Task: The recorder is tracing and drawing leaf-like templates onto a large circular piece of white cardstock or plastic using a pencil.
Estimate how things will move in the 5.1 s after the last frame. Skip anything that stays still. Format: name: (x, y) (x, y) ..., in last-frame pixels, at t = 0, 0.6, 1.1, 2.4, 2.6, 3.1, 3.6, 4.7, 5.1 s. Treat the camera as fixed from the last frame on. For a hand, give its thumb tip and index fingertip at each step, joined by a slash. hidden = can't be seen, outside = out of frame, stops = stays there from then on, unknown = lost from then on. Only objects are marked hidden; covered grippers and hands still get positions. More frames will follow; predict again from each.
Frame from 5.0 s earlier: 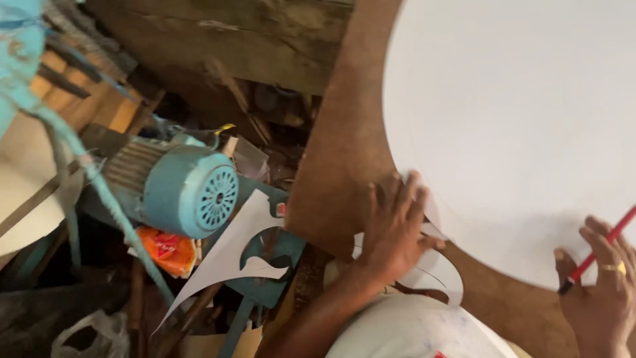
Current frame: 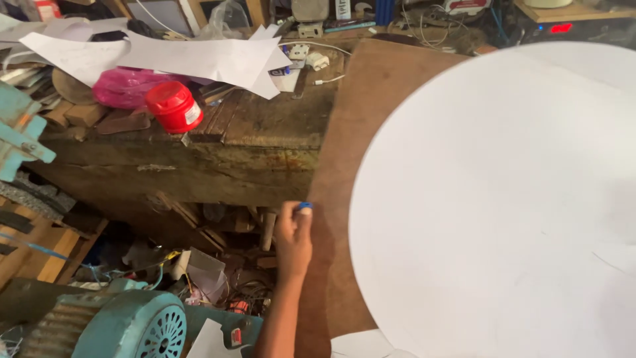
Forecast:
red and black pencil: hidden hidden outside (445, 306) (441, 304) outside outside (445, 295) (440, 300)
blue pencil sharpener: (303, 207) (231, 236) (267, 230) (376, 257) (378, 265) (349, 238) (354, 233) (393, 269) (396, 278)
large white circular sheet: (527, 214) (527, 214) (527, 214) (527, 214) (527, 214) (467, 226) (480, 220) (404, 222) (404, 222)
left hand: (306, 209)/(305, 210) (234, 238)/(235, 237) (269, 236)/(269, 220) (384, 265)/(381, 248) (388, 275)/(389, 253) (358, 243)/(354, 231) (361, 241)/(360, 227) (391, 266)/(397, 259) (407, 290)/(406, 270)

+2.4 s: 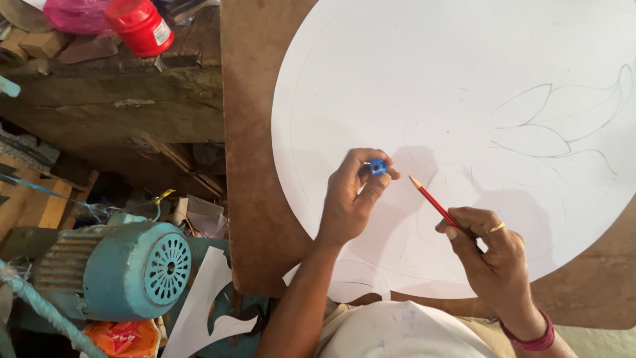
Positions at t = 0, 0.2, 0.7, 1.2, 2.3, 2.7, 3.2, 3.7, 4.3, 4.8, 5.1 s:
red and black pencil: (444, 212) (440, 211) outside outside (445, 204) (440, 210) (428, 208) (422, 210) (414, 208) (418, 216) (425, 233)
blue pencil sharpener: (377, 167) (379, 173) (350, 156) (354, 151) (394, 180) (396, 188) (391, 186) (381, 208) (366, 208) (369, 212) (387, 225)
large white circular sheet: (452, 129) (452, 129) (467, 146) (479, 140) (405, 130) stops
left hand: (385, 173)/(382, 159) (389, 183)/(390, 161) (358, 161)/(355, 151) (361, 159)/(360, 146) (392, 176)/(398, 172) (407, 198)/(406, 180) (396, 192)/(395, 173) (389, 213)/(381, 205) (377, 213)/(367, 211) (378, 216)/(368, 215) (389, 235)/(380, 217)
right hand: (450, 228)/(455, 217) (445, 222)/(449, 210) outside outside (449, 210)/(449, 200) (440, 217)/(439, 205) (434, 211)/(431, 209) (433, 212)/(431, 213) (422, 208)/(426, 209) (427, 222)/(432, 215) (435, 237)/(433, 245)

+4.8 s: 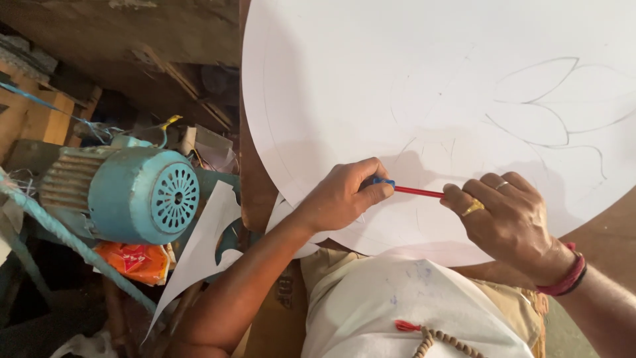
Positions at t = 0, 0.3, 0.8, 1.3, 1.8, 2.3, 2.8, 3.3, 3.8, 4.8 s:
red and black pencil: (435, 194) (439, 214) (441, 220) (441, 215) (436, 219) (436, 218) (459, 203) (451, 203) (444, 205) (436, 216)
blue pencil sharpener: (383, 184) (401, 200) (403, 207) (397, 203) (394, 207) (381, 208) (331, 158) (334, 168) (375, 184) (380, 204)
left hand: (392, 189)/(380, 187) (401, 210)/(394, 191) (405, 219)/(395, 200) (400, 212)/(391, 194) (399, 220)/(389, 207) (397, 217)/(385, 218) (341, 168)/(334, 153) (346, 179)/(335, 155) (384, 199)/(377, 176) (390, 213)/(379, 204)
right hand: (444, 201)/(451, 195) (449, 219)/(445, 226) (453, 222)/(446, 231) (460, 216)/(456, 222) (449, 226)/(448, 229) (452, 226)/(450, 216) (480, 200)/(472, 224) (474, 208)/(463, 220) (464, 213)/(457, 219) (449, 223)/(454, 215)

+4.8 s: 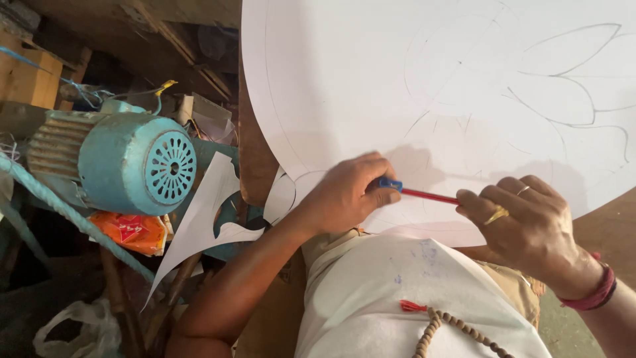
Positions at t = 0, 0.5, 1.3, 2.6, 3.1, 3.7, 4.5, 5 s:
red and black pencil: (446, 199) (450, 209) (455, 209) (598, 230) (566, 224) (532, 226) (521, 218) (527, 212)
blue pencil sharpener: (389, 185) (391, 196) (344, 158) hidden hidden hidden hidden hidden
large white circular sheet: (460, 66) (460, 66) (460, 66) (460, 66) (437, 86) (432, 96) (435, 89) (431, 76)
leaf-shaped paper template: (290, 193) (290, 193) (290, 193) (290, 193) (290, 193) (290, 193) (306, 180) (228, 138)
left hand: (399, 195)/(387, 185) (401, 211)/(392, 197) (355, 171)/(348, 150) unknown
right hand: (460, 207)/(465, 198) (465, 233)/(466, 195) (479, 211)/(469, 222) (563, 216)/(595, 210) (521, 222)/(565, 211) (470, 250)/(510, 219) (458, 240)/(504, 216) (467, 229)/(511, 208)

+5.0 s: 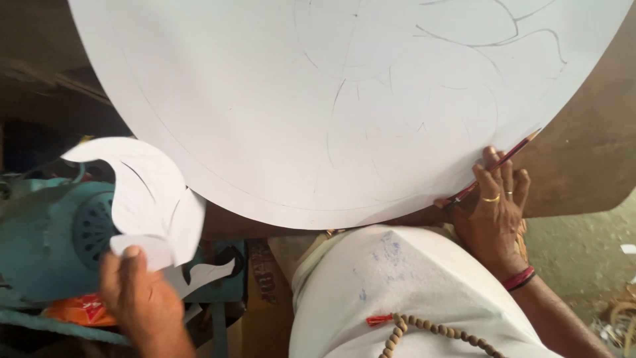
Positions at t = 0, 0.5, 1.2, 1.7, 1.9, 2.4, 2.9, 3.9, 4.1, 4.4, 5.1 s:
red and black pencil: (493, 167) (550, 85) (508, 107) (523, 87) (506, 60) (436, 34) (440, 24) (437, 40) (432, 47) (424, 52) (414, 64)
large white circular sheet: (356, 55) outside (316, 25) outside outside outside outside outside stops
leaf-shaped paper template: (147, 199) (96, 212) (179, 159) (172, 85) (223, 65) (256, 65) (230, 84) (303, 61) (306, 54) (305, 58) (309, 68)
left hand: (137, 252)/(146, 249) (109, 260)/(100, 235) (156, 193)/(167, 195) (162, 131)/(175, 134) (196, 111)/(206, 105) (217, 106)/(227, 104) (178, 122)/(184, 119) (255, 11)/(272, 19) (263, 10)/(275, 12) (274, 14)/(276, 1) (274, 16)/(265, 31)
right hand: (440, 200)/(477, 168) (479, 129)/(529, 87) (464, 140)/(492, 118) (473, 135)/(506, 87) (461, 106)/(491, 63) (390, 99)/(420, 43) (392, 90)/(423, 36) (387, 92)/(421, 45) (383, 95)/(416, 49) (374, 106)/(411, 52) (366, 120)/(400, 59)

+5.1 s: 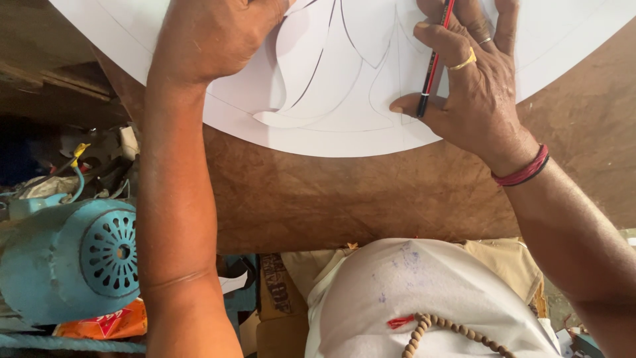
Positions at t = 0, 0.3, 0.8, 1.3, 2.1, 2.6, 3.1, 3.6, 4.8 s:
red and black pencil: (439, 38) (438, 22) (426, 49) (423, 53) (418, 35) (418, 38) (419, 41) (417, 44) (410, 50)
leaf-shaped paper template: (323, 50) (315, 31) (331, 29) (329, 32) (320, 26) (321, 19) (333, 9) (335, 15) (325, 3)
left hand: outside/(275, 10) outside (307, 8)/outside (307, 9)/outside outside (312, 6)/outside (340, 59)/(318, 13) (352, 81)/(324, 33) (377, 71)/(365, 30)
right hand: (386, 103)/(423, 33) (389, 105)/(418, 37) (398, 105)/(410, 62) (398, 108)/(406, 66) (386, 98)/(401, 49) (391, 98)/(402, 53) (393, 101)/(401, 55) (392, 103)/(398, 57) (387, 103)/(392, 59)

